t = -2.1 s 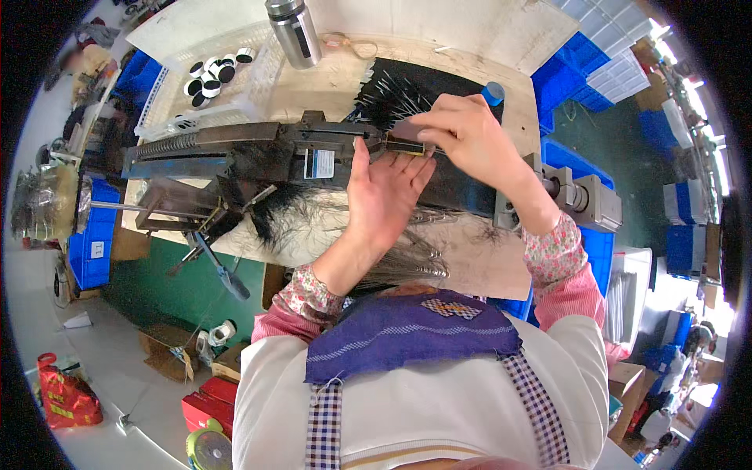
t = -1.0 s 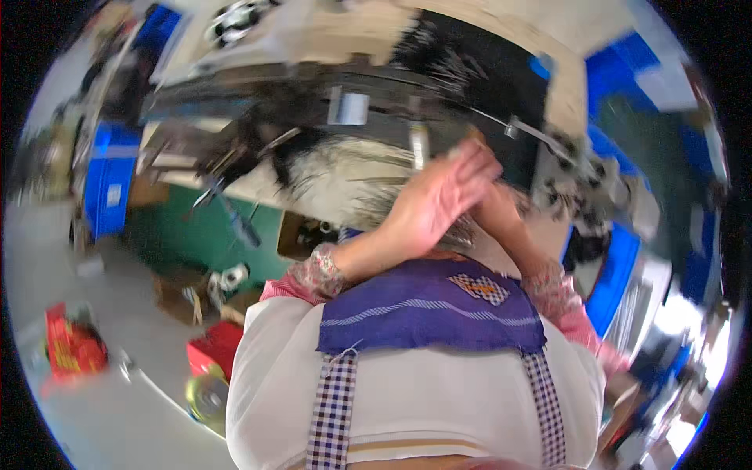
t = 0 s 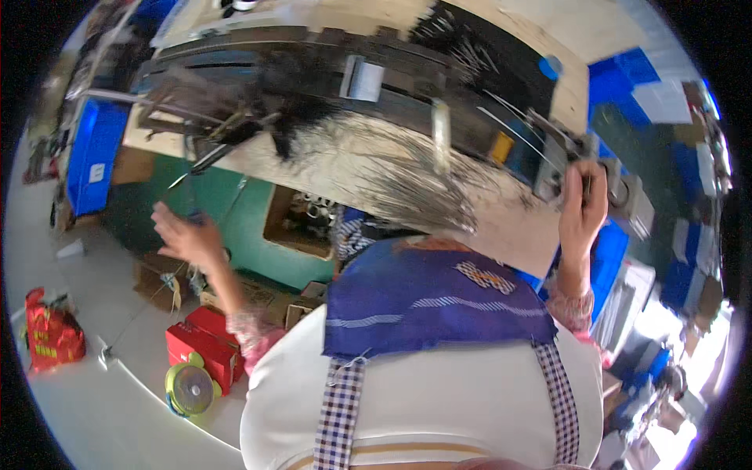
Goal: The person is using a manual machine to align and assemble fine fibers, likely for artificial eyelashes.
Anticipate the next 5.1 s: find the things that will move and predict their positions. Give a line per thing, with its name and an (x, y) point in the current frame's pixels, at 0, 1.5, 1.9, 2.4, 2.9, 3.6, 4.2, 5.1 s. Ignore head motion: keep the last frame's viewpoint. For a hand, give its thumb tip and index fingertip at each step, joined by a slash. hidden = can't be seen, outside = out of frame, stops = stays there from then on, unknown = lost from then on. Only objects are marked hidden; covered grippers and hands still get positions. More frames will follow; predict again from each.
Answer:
small yellow fiber holder: (501, 147) (501, 147) (501, 147) (501, 147) (503, 162) (506, 182) (523, 92) (466, 83)
flat gray metal plate: hidden (488, 76) (516, 112) (442, 82) (450, 90) (525, 180) (517, 77) (494, 61)
silver clamp lever: (441, 136) (441, 136) (441, 136) (441, 136) (409, 125) (454, 124) stops
blue-handled lever: (195, 221) (235, 210) stops
wire stem with black bristles: (503, 122) (476, 65) hidden hidden hidden hidden hidden hidden
hairpin-shaped brush wire: hidden (339, 172) (499, 111) hidden hidden (482, 96) stops
left hand: (200, 210)/(159, 204) (349, 172)/(366, 186) (494, 114)/(485, 110) (417, 121)/(433, 146) (428, 141)/(417, 133) (323, 112)/(340, 120) (462, 83)/(469, 103) (419, 57)/(482, 77)
right hand: (569, 171)/(572, 170) (506, 89)/(501, 79) (521, 118)/(524, 104) (457, 87)/(453, 78) (467, 95)/(452, 74) (515, 179)/(525, 175) (539, 98)/(534, 81) (505, 79)/(492, 43)

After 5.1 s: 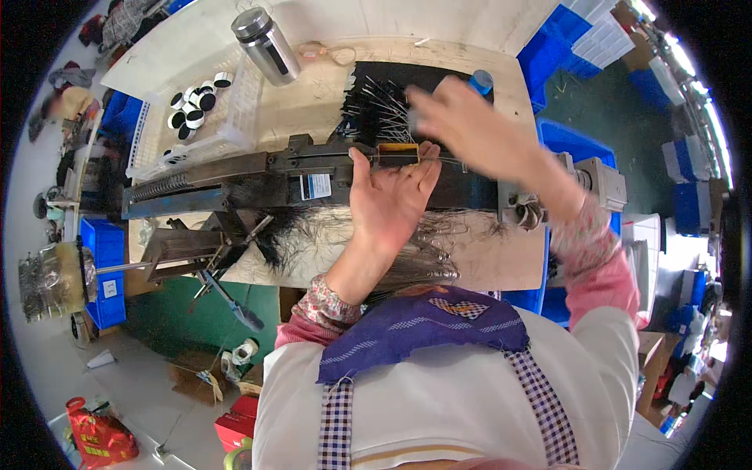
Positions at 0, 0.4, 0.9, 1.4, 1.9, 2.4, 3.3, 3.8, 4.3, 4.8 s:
small yellow fiber holder: (398, 154) (399, 157) (386, 147) (384, 155) (422, 181) (418, 193) stops
flat gray metal plate: (417, 120) (399, 146) (386, 160) (417, 190) (439, 213) (455, 231) (440, 160) (411, 139) (425, 158) (383, 151)
silver clamp lever: (384, 218) (384, 218) (384, 218) (384, 218) (384, 218) (384, 218) (389, 199) (312, 214) (312, 214) (318, 208)
blue-handled lever: (247, 317) (247, 317) (247, 317) (247, 317) (247, 317) (204, 320) (243, 319) stops
hairpin-shaped brush wire: (423, 157) (423, 157) (423, 157) (423, 157) (423, 157) (423, 157) (417, 157) (396, 127) hidden hidden
hairpin-shaped brush wire: hidden hidden hidden hidden hidden hidden (396, 175) (337, 285) (405, 149) (408, 149)
left hand: (349, 147)/(413, 139) (342, 161)/(405, 148) (344, 153)/(410, 147) (339, 148)/(397, 141) (411, 200)/(420, 192) (208, 313)/(173, 312) (422, 218)/(433, 238) (358, 293)/(377, 296) (400, 161)/(397, 156) (298, 176)/(337, 182)
right hand: (433, 133)/(409, 102) (415, 148)/(411, 142) (407, 159)/(404, 148) (408, 169)/(412, 152) (442, 250)/(436, 242) (449, 238)/(449, 223) (456, 164)/(444, 155) (437, 148)/(431, 141) (430, 161)/(432, 149) (389, 157)/(383, 145)

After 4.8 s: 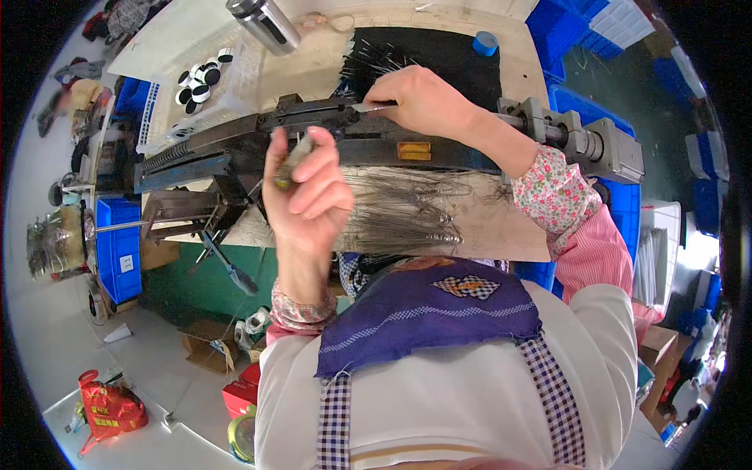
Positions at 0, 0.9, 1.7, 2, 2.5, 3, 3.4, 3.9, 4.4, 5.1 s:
small yellow fiber holder: (414, 150) (421, 148) (511, 118) (391, 107) (402, 108) (381, 107) (380, 107) (378, 108) (379, 105) (383, 119)
flat gray metal plate: (371, 107) hidden hidden hidden (410, 78) (400, 93) (397, 99) (385, 100) (400, 60) hidden
silver clamp lever: (295, 160) (355, 169) stops
left hand: (279, 132)/(310, 132) (256, 194)/(272, 195) (395, 105)/(407, 121) (391, 107)/(407, 122) (374, 100)/(425, 96) (330, 122)/(392, 105) (330, 118)/(388, 103) (322, 118)/(384, 104) (321, 122)/(379, 113) (341, 118)/(379, 111)
right hand: (378, 112)/(372, 101) (436, 141)/(433, 128) (521, 103)/(522, 96) (407, 104)/(394, 94) (405, 96)/(396, 92) (422, 93)/(413, 87) (416, 104)/(406, 96) (405, 98)/(395, 95) (413, 67)/(408, 53) (415, 128)/(413, 109)

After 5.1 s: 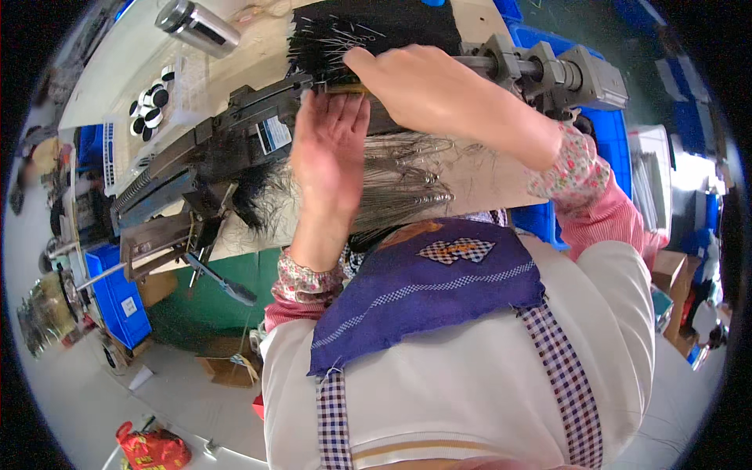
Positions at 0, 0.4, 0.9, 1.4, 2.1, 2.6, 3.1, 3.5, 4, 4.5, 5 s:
small yellow fiber holder: (344, 88) (394, 97) (394, 97) (394, 97) (394, 97) (394, 97) hidden hidden hidden (401, 98) (398, 102)
flat gray metal plate: hidden hidden (457, 146) (405, 132) (397, 89) (369, 81) (339, 73) (323, 81) (334, 95) hidden hidden
silver clamp lever: (323, 147) (323, 147) (323, 147) (323, 147) (259, 148) (240, 168) (244, 159) (249, 147) (322, 151) (313, 144) (313, 144)
blue-handled lever: (239, 293) (239, 293) (222, 311) (241, 273) stops
hairpin-shaped brush wire: (373, 68) (373, 68) (373, 68) (373, 68) (370, 89) hidden hidden hidden hidden hidden hidden
hairpin-shaped brush wire: hidden hidden hidden (394, 171) (193, 173) (391, 72) hidden hidden hidden (372, 74) (372, 74)
left hand: (298, 98)/(338, 82) (391, 141)/(413, 119) (223, 308)/(194, 322) (391, 176)/(401, 171) (230, 163)/(235, 161) (396, 83)/(388, 90) (290, 95)/(293, 83) (227, 120)/(263, 122) (347, 160)/(319, 139) (255, 238)/(236, 239) (244, 182)/(262, 174)
right hand: (381, 91)/(374, 71) (424, 155)/(413, 146) (444, 154)/(443, 141) (403, 142)/(383, 130) (425, 86)/(407, 80) (401, 43)/(409, 32) (345, 78)/(335, 66) (334, 81)/(332, 71) (350, 90)/(332, 83) (401, 87)/(406, 78) (407, 102)/(406, 90)

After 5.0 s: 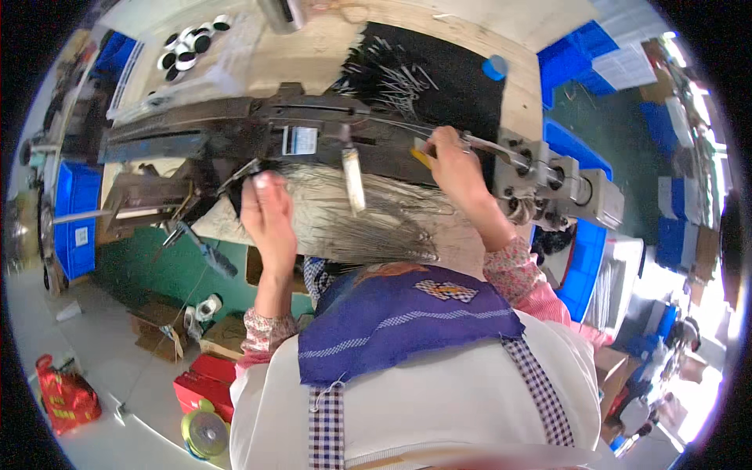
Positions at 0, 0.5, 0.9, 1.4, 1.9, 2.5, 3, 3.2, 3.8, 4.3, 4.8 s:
small yellow fiber holder: (423, 155) (454, 220) (401, 109) (417, 138) (409, 130) (398, 120) (398, 124) (398, 129) (399, 124) stops
flat gray metal plate: hidden hidden hidden hidden (408, 124) (411, 91) (423, 116) (425, 116) (431, 125) (421, 119) (425, 120)
left hand: (260, 177)/(279, 176) (403, 128)/(415, 146) (400, 115)/(411, 130) (376, 122)/(431, 123) (359, 113)/(434, 116) (339, 110)/(413, 107) (355, 113)/(414, 115) (352, 118)/(409, 124) (374, 118)/(411, 114) (369, 118)/(416, 124) (345, 106)/(410, 110)
right hand: (430, 157)/(434, 146) (471, 206)/(471, 197) (416, 114)/(406, 109) (422, 126)/(407, 113) (432, 139)/(421, 123) (433, 102)/(425, 94) (442, 105)/(432, 100) (445, 109)/(438, 104) (443, 126)/(433, 118) (445, 117)/(443, 115) (451, 119)/(443, 106)

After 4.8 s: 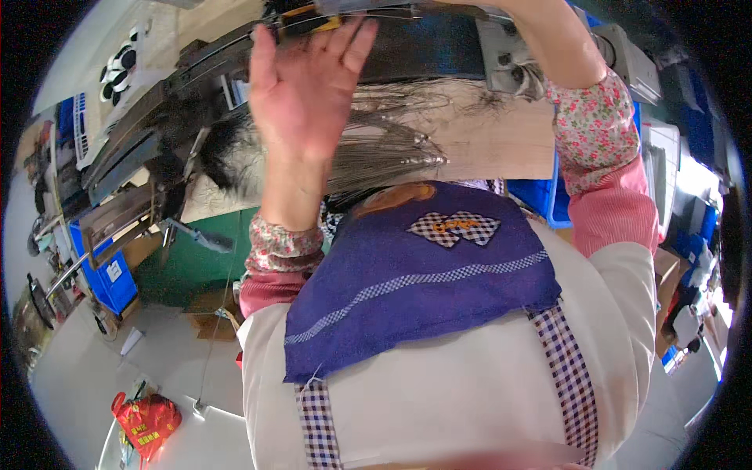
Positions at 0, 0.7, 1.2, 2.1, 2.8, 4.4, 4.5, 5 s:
small yellow fiber holder: (310, 20) (305, 25) (311, 26) (315, 22) (312, 21) (304, 21) (293, 23) (376, 42)
flat gray metal plate: (343, 5) (347, 5) (348, 9) (301, 44) (297, 45) hidden hidden hidden
left hand: (245, 37)/(319, 4) (254, 32)/(315, 0) (258, 34)/(324, 11) (257, 50)/(324, 18) (252, 50)/(328, 18) (243, 61)/(309, 27) (235, 56)/(307, 20) (328, 50)/(354, 46)
right hand: outside outside outside (344, 34)/(331, 29) (343, 31)/(323, 30) (351, 42)/(339, 7) (340, 42)/(318, 12) (412, 170)/(397, 150)

